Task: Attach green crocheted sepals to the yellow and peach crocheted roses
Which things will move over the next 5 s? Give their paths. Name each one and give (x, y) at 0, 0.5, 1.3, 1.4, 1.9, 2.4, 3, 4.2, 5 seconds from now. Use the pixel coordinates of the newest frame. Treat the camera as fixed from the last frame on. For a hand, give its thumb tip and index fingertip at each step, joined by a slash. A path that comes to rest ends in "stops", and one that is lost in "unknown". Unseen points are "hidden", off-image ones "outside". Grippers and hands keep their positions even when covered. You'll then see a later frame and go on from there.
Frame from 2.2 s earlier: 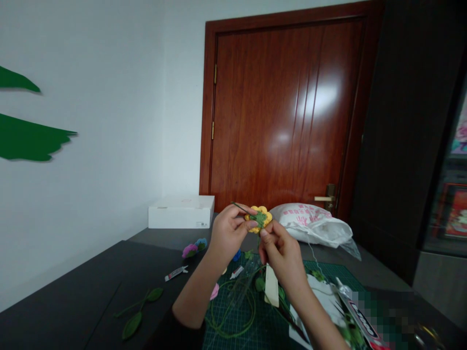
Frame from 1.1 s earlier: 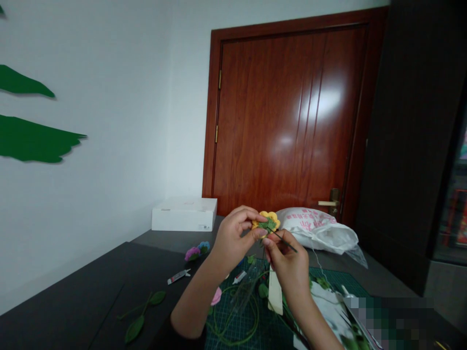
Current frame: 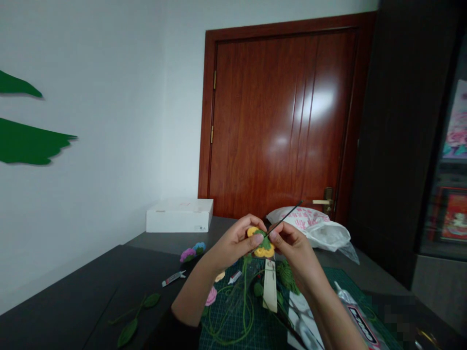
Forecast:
yellow crocheted rose with green sepal and stem: (261, 243) (261, 247) (253, 241) (253, 244) (252, 254) (233, 243) (235, 252) (237, 311) (240, 305)
green yarn strand: (244, 282) (276, 240) (246, 250) (246, 252) (278, 242) (276, 235) (270, 240) outside outside
left hand: (265, 238)/(265, 233) (263, 240)/(264, 239) (258, 229)/(260, 231) (259, 232)/(261, 234) (255, 241)/(258, 246) (236, 232)/(239, 235) (237, 255)/(240, 246) (249, 316)/(244, 303) (246, 323)/(241, 296)
right hand: (268, 231)/(271, 239) (292, 220)/(294, 228) (276, 224)/(272, 232) (279, 223)/(270, 235) (317, 213)/(325, 230) (320, 216)/(331, 228) (303, 225)/(313, 227) (310, 311)/(304, 311) (306, 315)/(310, 320)

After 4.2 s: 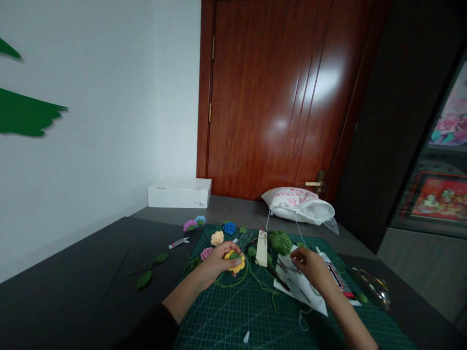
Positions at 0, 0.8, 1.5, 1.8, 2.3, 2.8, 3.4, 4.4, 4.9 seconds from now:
yellow crocheted rose with green sepal and stem: (235, 261) (237, 256) (237, 246) (239, 248) (238, 245) (240, 248) (240, 251) (241, 254) (237, 248)
white-handled scissors: (286, 268) (290, 261) (253, 276) (253, 274) (253, 272) (256, 267) (257, 265) (258, 266) (269, 274)
left hand: (244, 263)/(240, 256) (242, 267)/(238, 251) (241, 257)/(236, 243) (243, 259)/(238, 244) (242, 257)/(236, 241) (241, 263)/(241, 245) (239, 267)/(240, 248) (242, 271)/(241, 251) (243, 252)/(239, 246)
right hand: (292, 263)/(287, 264) (289, 263)/(292, 267) (248, 289)/(245, 268) (252, 283)/(247, 263) (252, 281)/(246, 263) (263, 280)/(250, 258) (267, 279)/(250, 260) (259, 279)/(250, 264) (275, 280)/(270, 276)

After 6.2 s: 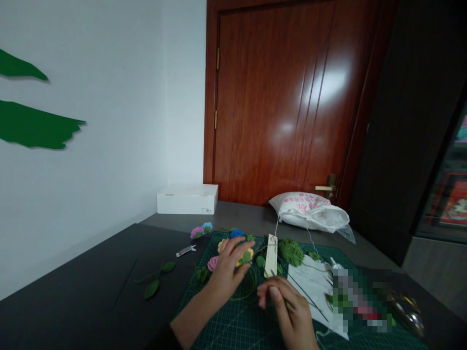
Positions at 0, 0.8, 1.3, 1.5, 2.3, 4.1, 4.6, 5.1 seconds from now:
yellow crocheted rose with green sepal and stem: (244, 256) (241, 264) (248, 269) (255, 258) (246, 268) (211, 238) hidden hidden
left hand: (246, 263)/(251, 246) (261, 276)/(254, 278) (267, 281)/(255, 258) (265, 293)/(243, 229) (269, 292)/(258, 250) (222, 239)/(229, 240) unknown
right hand: (273, 290)/(260, 295) (254, 282)/(254, 291) (253, 266)/(247, 263) (251, 264)/(246, 261) (248, 267)/(243, 266) (258, 279)/(247, 266) (259, 285)/(244, 280) (259, 289)/(243, 287)

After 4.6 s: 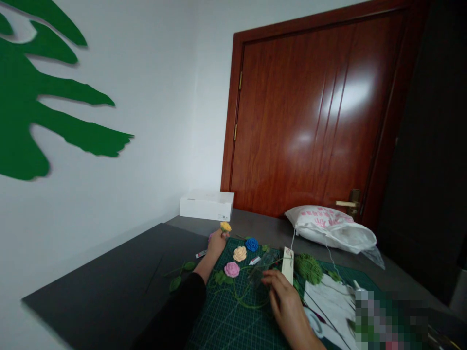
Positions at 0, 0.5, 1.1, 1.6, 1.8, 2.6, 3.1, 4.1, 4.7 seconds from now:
peach crocheted rose: (240, 254) (240, 254) (244, 251) (247, 245) (251, 253) stops
silver yarn needle: hidden hidden hidden hidden hidden hidden (295, 267) (309, 253) (278, 266)
green yarn strand: hidden hidden hidden (285, 316) (286, 317) (285, 303) (294, 294) (303, 287) (275, 303)
right hand: (277, 292)/(262, 284) (276, 295)/(261, 291) (283, 285)/(272, 281) (300, 278)/(294, 277) (302, 295)/(301, 298) (289, 300)/(292, 304) (297, 266)/(295, 272) (306, 262)/(306, 267) (279, 267)/(276, 274)

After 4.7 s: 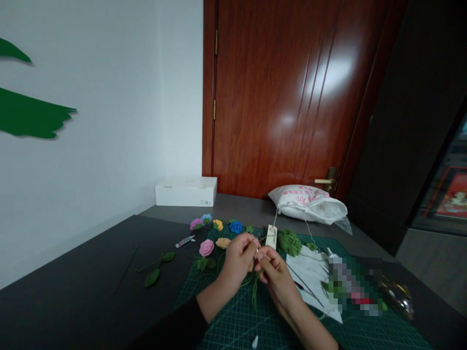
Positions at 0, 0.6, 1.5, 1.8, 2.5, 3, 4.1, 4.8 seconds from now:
silver yarn needle: (258, 251) (260, 243) (254, 249) (257, 239) (251, 249) (257, 243) (251, 249) (251, 250)
green yarn strand: (255, 290) (265, 290) (256, 297) (256, 296) (254, 304) (258, 299) (256, 303) (255, 306)
left hand: (259, 241)/(258, 248) (264, 242)/(260, 253) (255, 237)/(258, 248) (261, 240)/(264, 241) (252, 228)/(256, 241) (261, 237)/(264, 232) (255, 236)/(256, 239) (256, 236)/(255, 239)
right hand: (259, 252)/(256, 259) (265, 250)/(258, 265) (256, 255)/(254, 269) (258, 253)/(256, 265) (254, 256)/(248, 254) (259, 252)/(253, 260) (253, 257)/(249, 267) (253, 257)/(247, 264)

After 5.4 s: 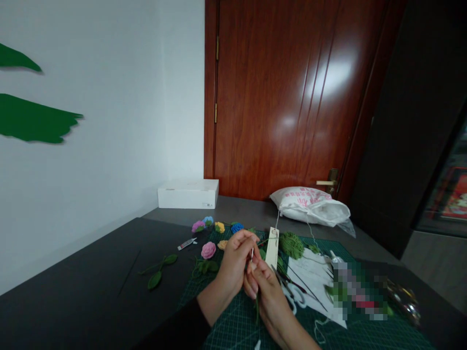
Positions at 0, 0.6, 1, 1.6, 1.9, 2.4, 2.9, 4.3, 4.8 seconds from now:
peach crocheted rose: (223, 245) (223, 245) (223, 245) (223, 245) (223, 245) (229, 240) (234, 247) (244, 260) (244, 260)
silver yarn needle: (252, 254) (247, 256) (255, 259) (248, 273) (255, 276) hidden hidden hidden hidden
green yarn strand: (258, 309) (256, 314) (261, 318) (266, 318) stops
left hand: (257, 237)/(257, 242) (247, 227)/(248, 238) (261, 244)/(254, 249) (239, 231)/(235, 244) (221, 241)/(218, 236) (226, 245)/(231, 240) (230, 253)/(236, 248) unknown
right hand: (254, 261)/(248, 272) (250, 265)/(247, 278) (255, 265)/(257, 279) (252, 281)/(255, 291) (260, 292)/(259, 298) (286, 262)/(283, 264) (302, 260)/(302, 268) (280, 267)/(280, 273) (284, 267)/(283, 272)

